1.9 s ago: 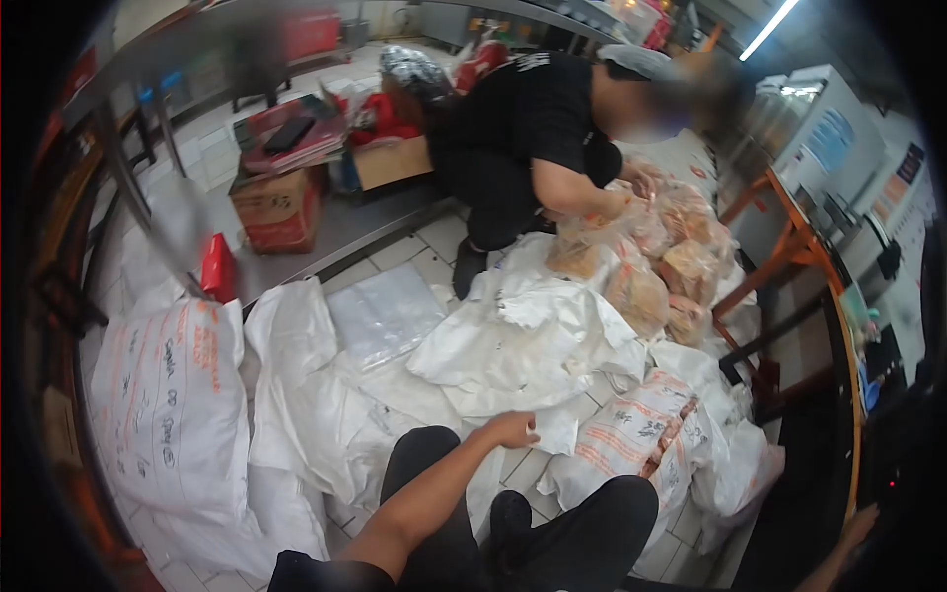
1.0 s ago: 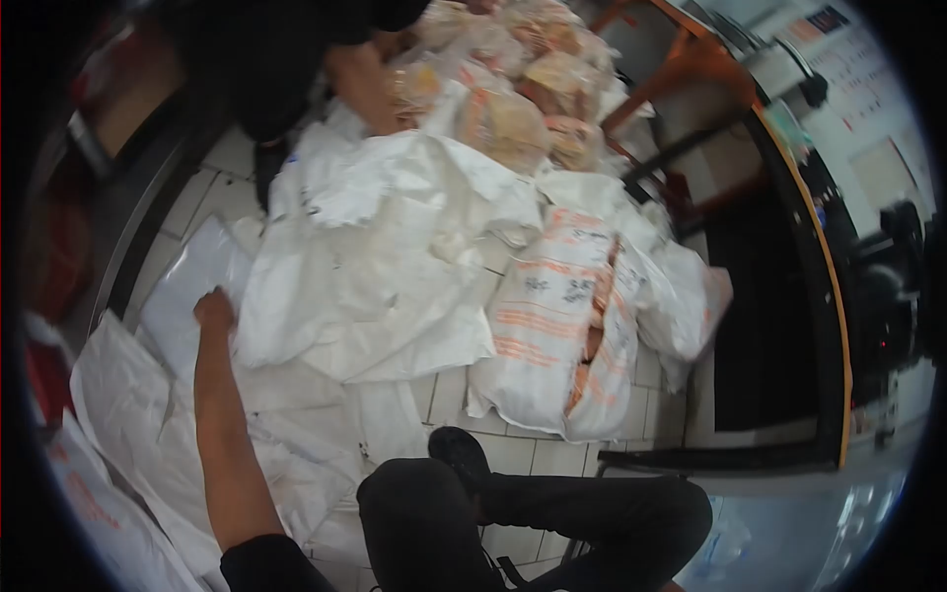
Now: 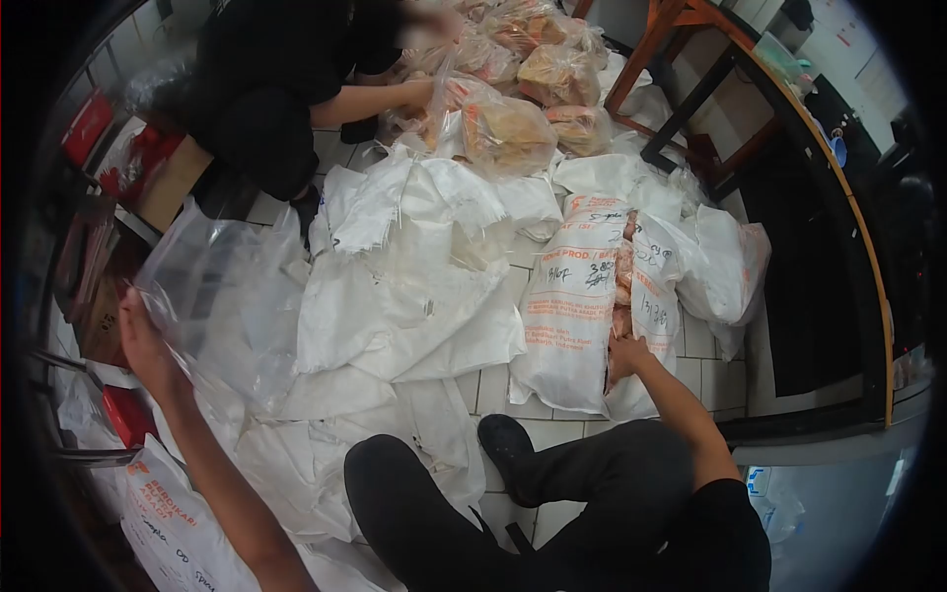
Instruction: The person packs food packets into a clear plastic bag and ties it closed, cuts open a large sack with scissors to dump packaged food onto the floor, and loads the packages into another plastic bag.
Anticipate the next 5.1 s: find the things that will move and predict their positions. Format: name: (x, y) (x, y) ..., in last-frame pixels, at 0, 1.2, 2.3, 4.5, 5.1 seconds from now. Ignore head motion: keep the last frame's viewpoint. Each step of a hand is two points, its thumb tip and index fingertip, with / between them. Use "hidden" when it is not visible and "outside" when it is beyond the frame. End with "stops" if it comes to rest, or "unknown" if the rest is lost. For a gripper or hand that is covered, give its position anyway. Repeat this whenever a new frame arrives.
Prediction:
clear plastic bag: (222, 303) (378, 271) (395, 438) (127, 417) (135, 361)
left hand: (137, 292)/(150, 293) (289, 384)/(321, 317) (363, 388)/(366, 376) (80, 462)/(73, 454) (390, 442)/(380, 423)
right hand: (608, 385)/(609, 340) (490, 172)/(499, 170) (375, 420)/(379, 388) (618, 313)/(619, 316) (639, 393)/(659, 386)

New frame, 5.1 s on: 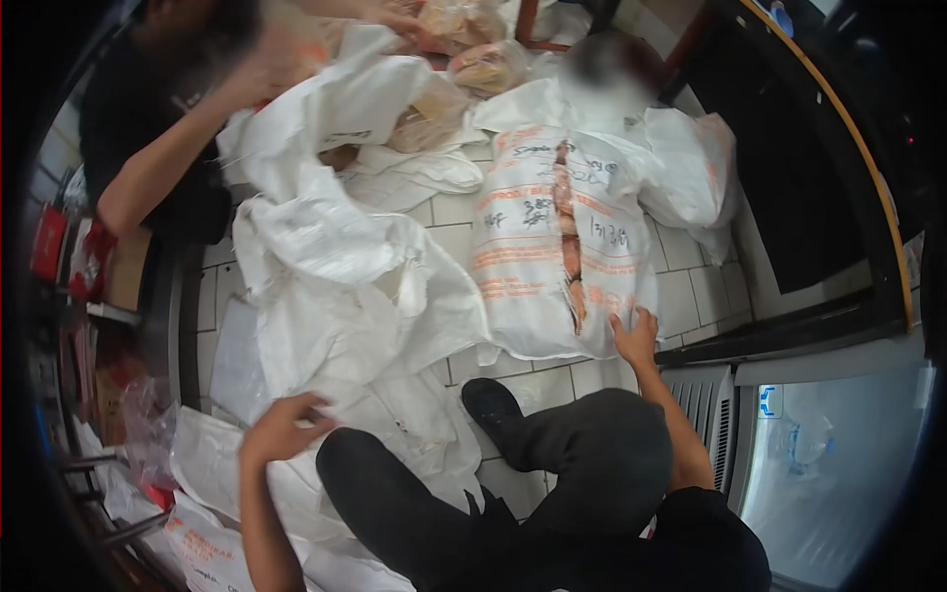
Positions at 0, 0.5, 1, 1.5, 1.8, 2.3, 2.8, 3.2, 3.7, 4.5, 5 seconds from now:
white woven sack with orange print: (559, 244) (563, 206) (610, 154) (738, 188) (544, 271) (544, 357) (530, 375) (548, 236) (538, 213) (567, 350) (548, 196)
bunch of frozen meat packets: (568, 237) (568, 237) (606, 235) (609, 230) (486, 253) (484, 303) (478, 296) (471, 212) (477, 204) (464, 252) (464, 252)
left hand: (331, 428)/(324, 412) (534, 347)/(553, 300) (551, 311)/(550, 308) (530, 233)/(534, 222) (430, 320)/(426, 305) (494, 434)/(460, 399) (454, 406)/(459, 412) (425, 321)/(433, 321) (407, 280)/(411, 309) (533, 408)/(526, 408) (474, 257)/(480, 267)
right hand: (612, 319)/(634, 307) (624, 324)/(602, 290) (692, 320)/(693, 321) (758, 200)/(746, 197) (608, 270)/(593, 259) (635, 325)/(641, 308) (619, 362)/(615, 378) (644, 237)/(629, 248) (650, 261)/(650, 258) (611, 358)/(608, 359) (643, 251)/(621, 256)

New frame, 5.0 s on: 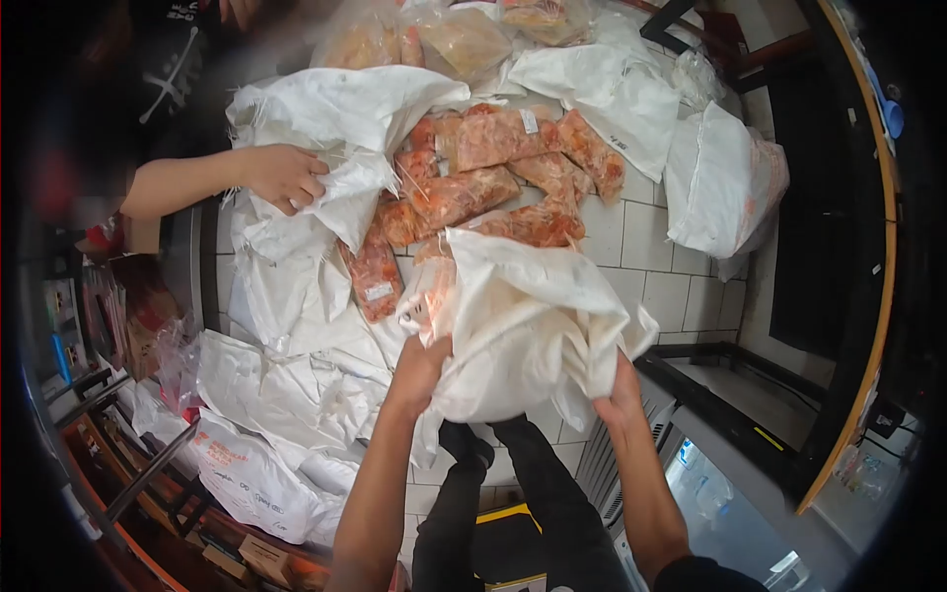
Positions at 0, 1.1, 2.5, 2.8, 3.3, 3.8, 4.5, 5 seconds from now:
clear plastic bag: (178, 367) (178, 367) (175, 356) (159, 362) (323, 338) (293, 274) (323, 387) (339, 369)
white woven sack with orange print: (518, 326) (537, 360) hidden hidden hidden hidden hidden hidden
frozen meat packet: hidden hidden (442, 358) (442, 358) (442, 358) (442, 358) (441, 359) (457, 331)
left hand: (449, 338)/(457, 331) (508, 452)/(503, 427) (194, 371)/(185, 372) (151, 386)/(147, 370) (248, 335)/(229, 316) (249, 311)/(235, 299) (280, 366)/(269, 351) (314, 351)/(306, 337)
right hand: (609, 341)/(591, 331) (531, 451)/(544, 420) (466, 345)/(466, 303) (359, 345)/(355, 290) (358, 321)/(333, 317) (470, 320)/(458, 276) (463, 343)/(438, 324) (483, 372)/(467, 325)

